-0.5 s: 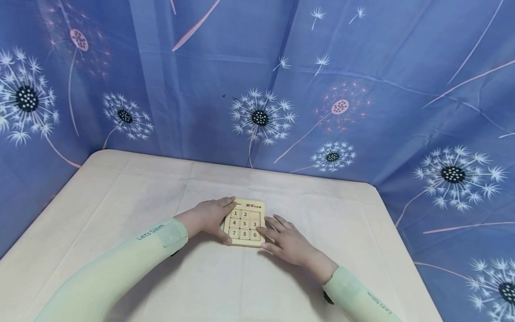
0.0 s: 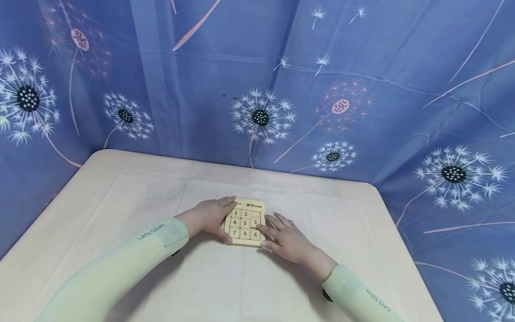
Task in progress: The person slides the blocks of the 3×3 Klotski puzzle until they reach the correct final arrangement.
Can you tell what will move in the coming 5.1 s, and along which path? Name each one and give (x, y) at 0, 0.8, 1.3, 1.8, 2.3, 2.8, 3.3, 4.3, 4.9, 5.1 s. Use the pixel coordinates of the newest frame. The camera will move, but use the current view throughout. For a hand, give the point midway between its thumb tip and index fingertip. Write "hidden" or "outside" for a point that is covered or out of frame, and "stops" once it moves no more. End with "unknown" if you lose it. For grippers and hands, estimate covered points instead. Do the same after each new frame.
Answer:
right hand: (262, 234) (262, 227) (262, 226) (262, 226) (262, 227) (265, 237) (263, 245) (262, 244) (262, 239) (262, 239)

